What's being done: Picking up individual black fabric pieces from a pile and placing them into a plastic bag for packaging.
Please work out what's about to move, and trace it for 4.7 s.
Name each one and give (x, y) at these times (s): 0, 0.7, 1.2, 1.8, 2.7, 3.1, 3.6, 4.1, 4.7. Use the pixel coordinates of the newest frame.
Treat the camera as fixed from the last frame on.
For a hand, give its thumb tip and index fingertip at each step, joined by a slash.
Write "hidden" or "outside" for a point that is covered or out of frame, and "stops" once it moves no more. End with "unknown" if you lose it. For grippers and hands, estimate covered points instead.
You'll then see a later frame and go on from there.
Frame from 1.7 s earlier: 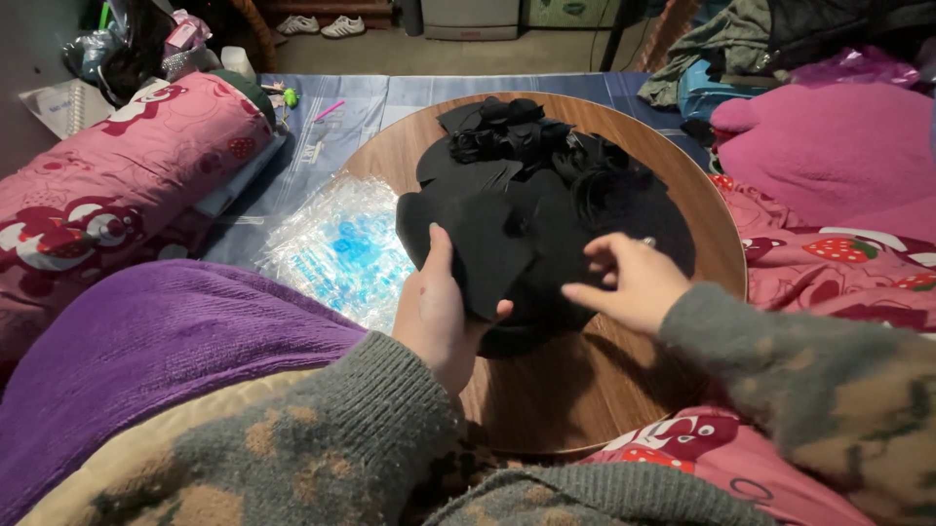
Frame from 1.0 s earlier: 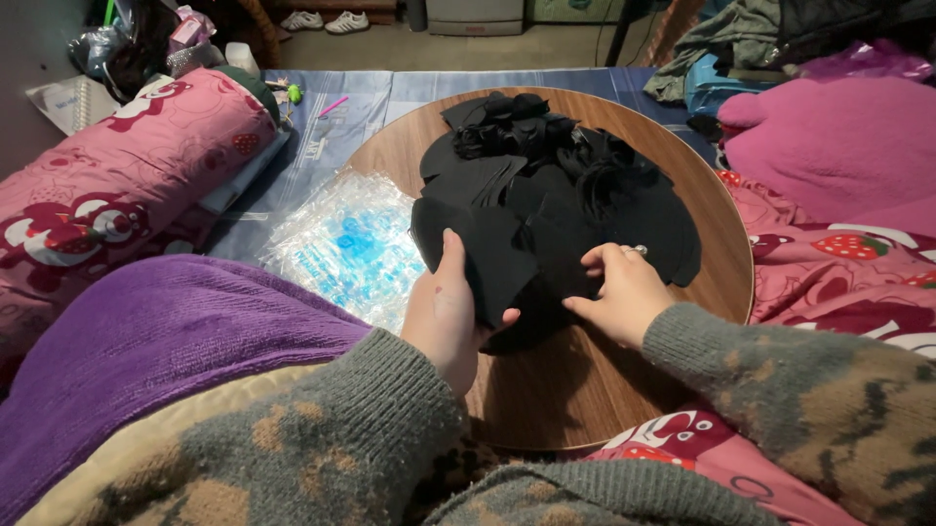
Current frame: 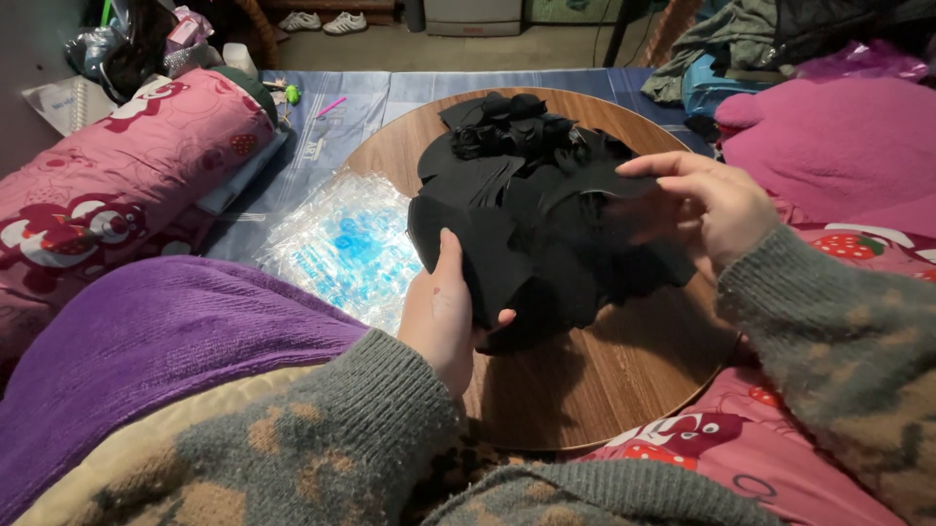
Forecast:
stack of black fabric pieces: (474, 259) (509, 269) (538, 277) (552, 275) (549, 289) (485, 256) (488, 264) (483, 263) (528, 283)
black fabric piece: (597, 216) (615, 177) (556, 274) (558, 275) hidden hidden hidden hidden hidden
black fabric piece: hidden hidden hidden hidden hidden (559, 275) (566, 271) (571, 251) (566, 287)
left hand: (441, 231)/(485, 252) (475, 238)/(521, 263) (457, 222)/(551, 250) (553, 268)/(565, 292) (555, 278)/(555, 320) (464, 230)/(482, 272) (470, 233)/(481, 269) (468, 234)/(479, 270) (486, 221)/(527, 264)
right hand: (673, 189)/(629, 168) (660, 151)/(661, 107) (572, 232)/(569, 214) (570, 226)/(568, 208) (532, 270)/(513, 224) (573, 256)/(568, 234) (570, 308)/(589, 265) (593, 228)/(616, 218) (564, 261)/(575, 230)

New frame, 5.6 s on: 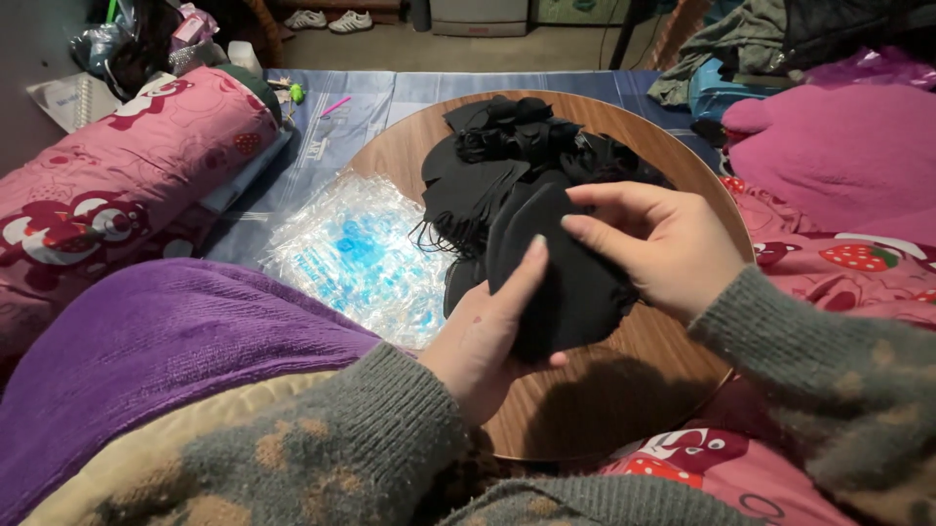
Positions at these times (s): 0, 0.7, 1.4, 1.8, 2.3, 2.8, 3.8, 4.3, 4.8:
stack of black fabric pieces: (547, 278) (551, 283) (552, 299) (542, 284) (541, 281) (551, 299) (533, 268) stops
left hand: (538, 242)/(571, 280) (554, 269)/(574, 291) (547, 272)/(567, 314) (521, 252)/(549, 290) (545, 251)/(544, 273) (551, 291)/(554, 319) (533, 253)/(531, 276) stops
right hand: (579, 233)/(570, 202) (562, 241)/(549, 192) (558, 265)/(543, 203) (568, 298)/(560, 202) (574, 280)/(564, 193) (542, 299)/(521, 218) (591, 315)/(596, 244) stops

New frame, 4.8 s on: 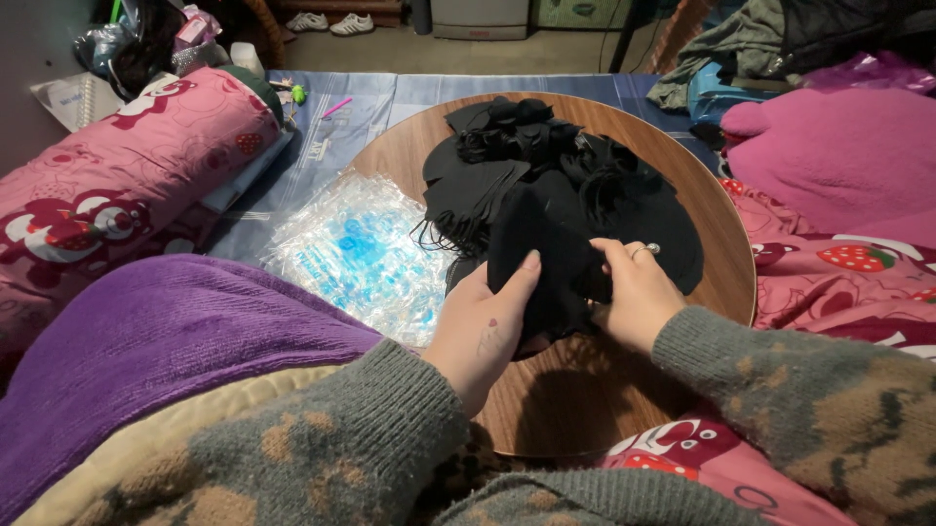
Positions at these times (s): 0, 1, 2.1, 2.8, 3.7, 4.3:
stack of black fabric pieces: (532, 266) (526, 274) (526, 284) (531, 288) stops
left hand: (541, 250)/(539, 273) (533, 253)/(531, 278) (534, 261)/(526, 285) (541, 270)/(527, 295) stops
right hand: (594, 308)/(596, 245) (582, 294)/(593, 288) (585, 314)/(580, 300) (583, 319)/(579, 303) stops

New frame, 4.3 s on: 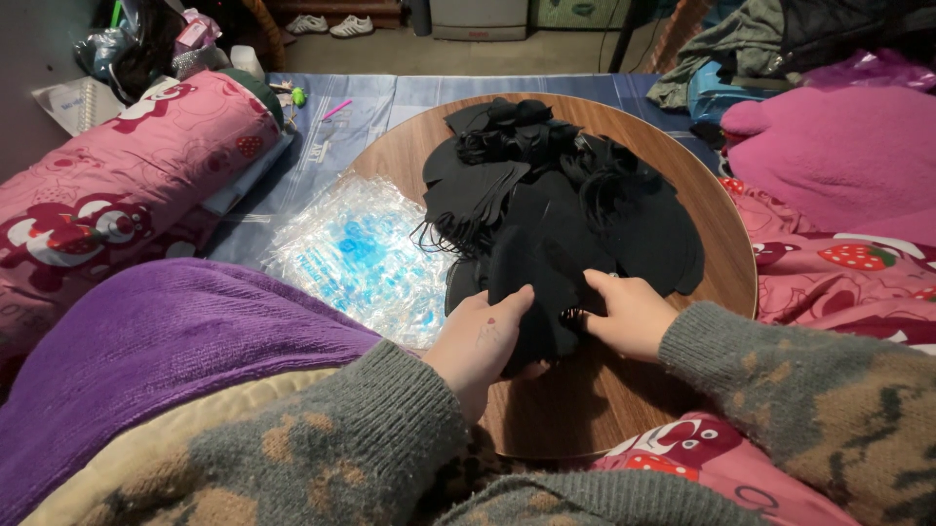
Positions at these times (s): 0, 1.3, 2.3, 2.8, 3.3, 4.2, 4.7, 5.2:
left hand: (539, 277)/(528, 302) (542, 291)/(530, 312) (541, 291)/(530, 311) (542, 291)/(532, 311) (543, 292)/(533, 313) (544, 295)/(531, 316) stops
right hand: (578, 319)/(578, 302) (582, 319)/(585, 286) (582, 316)/(578, 293) (581, 319)/(584, 289) (581, 317)/(586, 294) (579, 317)/(581, 298) (576, 315)/(586, 278) (576, 317)/(586, 281)

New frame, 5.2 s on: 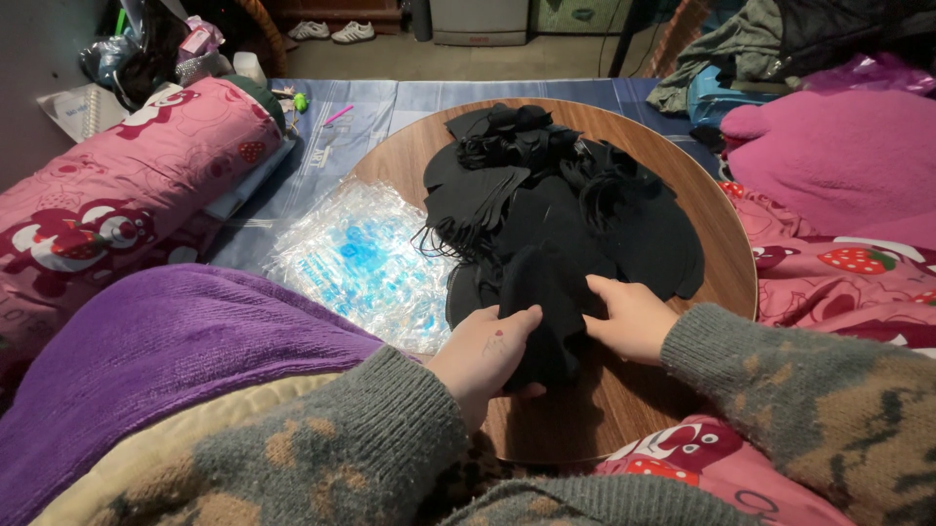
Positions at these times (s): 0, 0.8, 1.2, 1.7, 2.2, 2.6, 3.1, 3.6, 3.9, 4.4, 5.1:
stack of black fabric pieces: (540, 313) (540, 306) (541, 289) (533, 285) (559, 296) (568, 304) (553, 292) (547, 287) (547, 269) (543, 262) (542, 259)
black fabric piece: (570, 269) (569, 264) (619, 167) (588, 230) (579, 299) (574, 304) hidden hidden hidden hidden hidden
left hand: (546, 303)/(535, 325) (546, 292)/(537, 314) (524, 282)/(545, 298) (523, 257)/(553, 282) (501, 237)/(575, 280) (563, 285)/(582, 310) (555, 277)/(582, 297) (537, 321)/(539, 320) (527, 311)/(534, 290) (544, 304)/(545, 289) (542, 303)/(546, 280)
right hand: (576, 322)/(586, 286) (589, 268)/(604, 243) (673, 165)/(672, 150) (643, 169)/(628, 163) (579, 239)/(564, 208) (563, 253)/(570, 197) (555, 252)/(543, 197) (532, 290)/(554, 188) (531, 275)/(560, 178) (531, 276)/(545, 190) (530, 277)/(538, 194)

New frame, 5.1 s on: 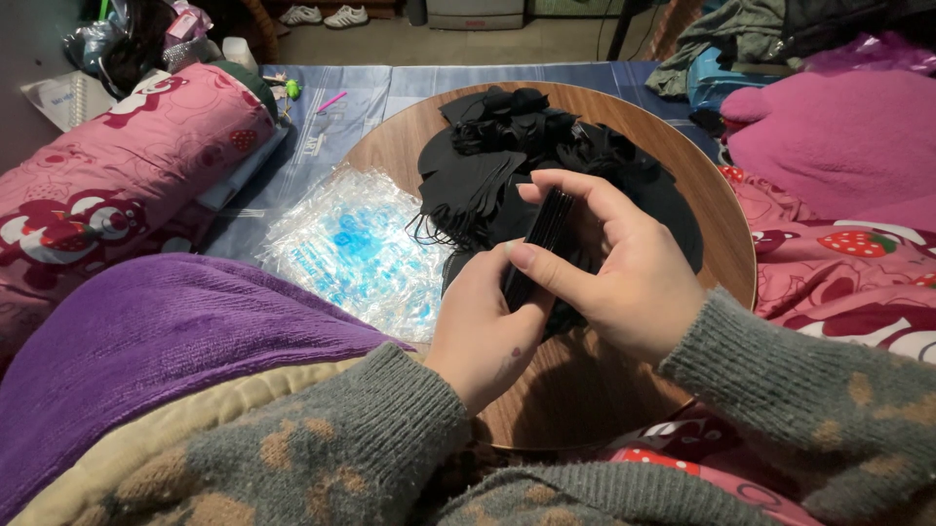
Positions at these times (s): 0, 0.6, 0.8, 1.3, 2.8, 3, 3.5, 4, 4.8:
stack of black fabric pieces: (541, 248) (471, 232) (473, 231) (472, 238) (548, 282) (544, 286) (539, 297) (535, 297) (538, 305)
black fabric piece: hidden (553, 253) (555, 251) (563, 247) (563, 279) hidden hidden hidden hidden
left hand: (541, 293)/(545, 270) (492, 240)/(497, 254) (497, 236)/(497, 252) (494, 241)/(491, 260) (555, 263)/(578, 283) (553, 272)/(566, 281) (543, 275)/(553, 301) (538, 269)/(553, 301) (559, 273)/(551, 309)
right hand: (528, 266)/(537, 181) (585, 280)/(612, 250) (583, 277)/(613, 235) (588, 279)/(604, 260) (555, 245)/(545, 208) (556, 244)/(548, 215) (540, 269)/(516, 229) (538, 276)/(531, 210) (544, 280)/(537, 222)

